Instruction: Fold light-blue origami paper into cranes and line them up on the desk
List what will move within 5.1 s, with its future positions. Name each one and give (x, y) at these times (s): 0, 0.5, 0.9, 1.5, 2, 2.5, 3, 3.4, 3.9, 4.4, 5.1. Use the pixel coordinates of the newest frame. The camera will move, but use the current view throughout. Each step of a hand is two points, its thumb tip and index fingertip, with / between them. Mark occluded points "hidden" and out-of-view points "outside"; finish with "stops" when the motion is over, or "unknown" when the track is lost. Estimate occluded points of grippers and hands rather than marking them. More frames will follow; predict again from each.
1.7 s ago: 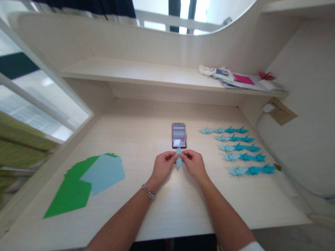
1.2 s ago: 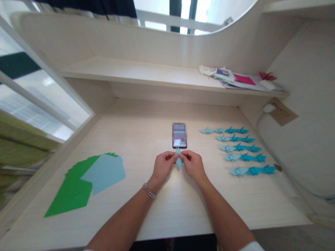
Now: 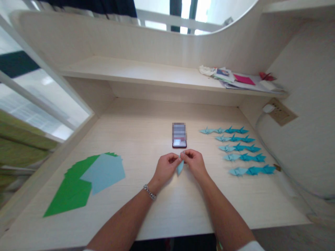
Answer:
light-blue origami crane: (181, 165) (181, 162) (176, 157) (174, 155) (179, 156) (180, 156) (179, 153) (179, 154) (179, 160) stops
left hand: (182, 158)/(183, 161) (182, 158)/(182, 159) (179, 156)/(178, 154) (176, 154)/(175, 154) (177, 155)/(175, 151) (179, 155)/(179, 155) (179, 155)/(177, 150) (179, 157)/(179, 154) (179, 159)/(179, 156) (179, 159)/(180, 157) (180, 159)/(177, 157)
right hand: (181, 155)/(181, 156) (183, 152)/(183, 152) (178, 159)/(179, 156) (177, 155)/(177, 158) (182, 155)/(184, 151) (187, 149)/(187, 148) (181, 155)/(182, 153) (180, 157)/(181, 154) (181, 159)/(181, 156) (181, 158)/(183, 155) (180, 159)/(185, 156)

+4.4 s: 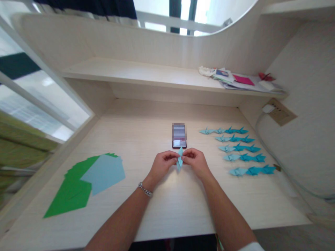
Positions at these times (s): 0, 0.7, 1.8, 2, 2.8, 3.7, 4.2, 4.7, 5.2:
left hand: (178, 160)/(180, 157) (180, 160)/(177, 157) (178, 157)/(178, 154) (178, 159)/(178, 156) (179, 159)/(179, 158) (176, 156)/(174, 153) (177, 154)/(174, 151) (179, 156)/(176, 153) (178, 157)/(177, 152)
right hand: (181, 158)/(183, 155) (179, 160)/(185, 156) (179, 157)/(178, 154) (180, 158)/(180, 154) (180, 159)/(181, 157) (186, 139)/(185, 137) (187, 138)/(183, 139) (179, 155)/(180, 153) (178, 158)/(178, 157)

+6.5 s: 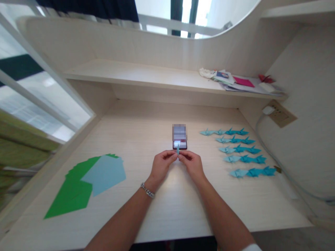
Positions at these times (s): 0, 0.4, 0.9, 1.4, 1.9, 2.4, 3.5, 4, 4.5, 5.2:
light-blue origami crane: (178, 151) (178, 151) (177, 151) (178, 151) (179, 153) (177, 154) (176, 159) (175, 155) stops

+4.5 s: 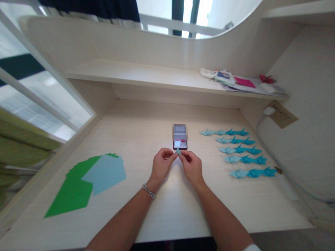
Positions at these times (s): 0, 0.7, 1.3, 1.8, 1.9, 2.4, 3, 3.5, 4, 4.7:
light-blue origami crane: (178, 152) (177, 154) (178, 155) (178, 155) (177, 155) (179, 157) stops
left hand: (177, 155)/(173, 153) (177, 155)/(176, 154) (178, 156)/(178, 156) (176, 155)/(175, 151) (176, 155)/(175, 149) (177, 157)/(178, 155) stops

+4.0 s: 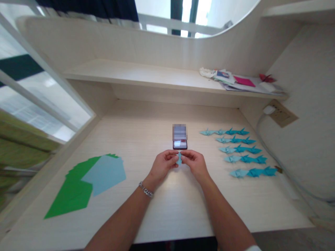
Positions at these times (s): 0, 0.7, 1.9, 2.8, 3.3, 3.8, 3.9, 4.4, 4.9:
right hand: (181, 158)/(180, 153) (181, 162)/(181, 153) (183, 160)/(179, 158) (182, 158)/(181, 158) (182, 157)/(180, 158) (182, 158)/(180, 160) (183, 157)/(180, 158) stops

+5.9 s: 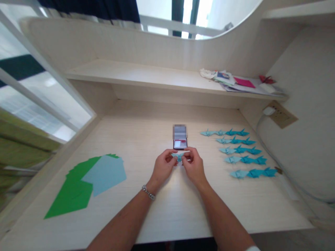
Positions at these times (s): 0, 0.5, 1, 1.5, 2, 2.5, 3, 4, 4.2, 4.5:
left hand: (178, 158)/(177, 152) (179, 157)/(179, 155) (179, 159)/(178, 156) (181, 160)/(179, 166) (179, 156)/(177, 161) (176, 155)/(176, 161) (181, 158)/(179, 167) (176, 156)/(175, 162) (174, 155)/(173, 161) (177, 154)/(176, 160)
right hand: (184, 158)/(184, 150) (183, 155)/(184, 153) (181, 160)/(182, 164) (181, 161)/(182, 165) (185, 157)/(185, 159) (187, 155)/(186, 158) (182, 160)/(184, 164) (187, 156)/(186, 161) (186, 155)/(185, 159) (188, 152)/(187, 157)

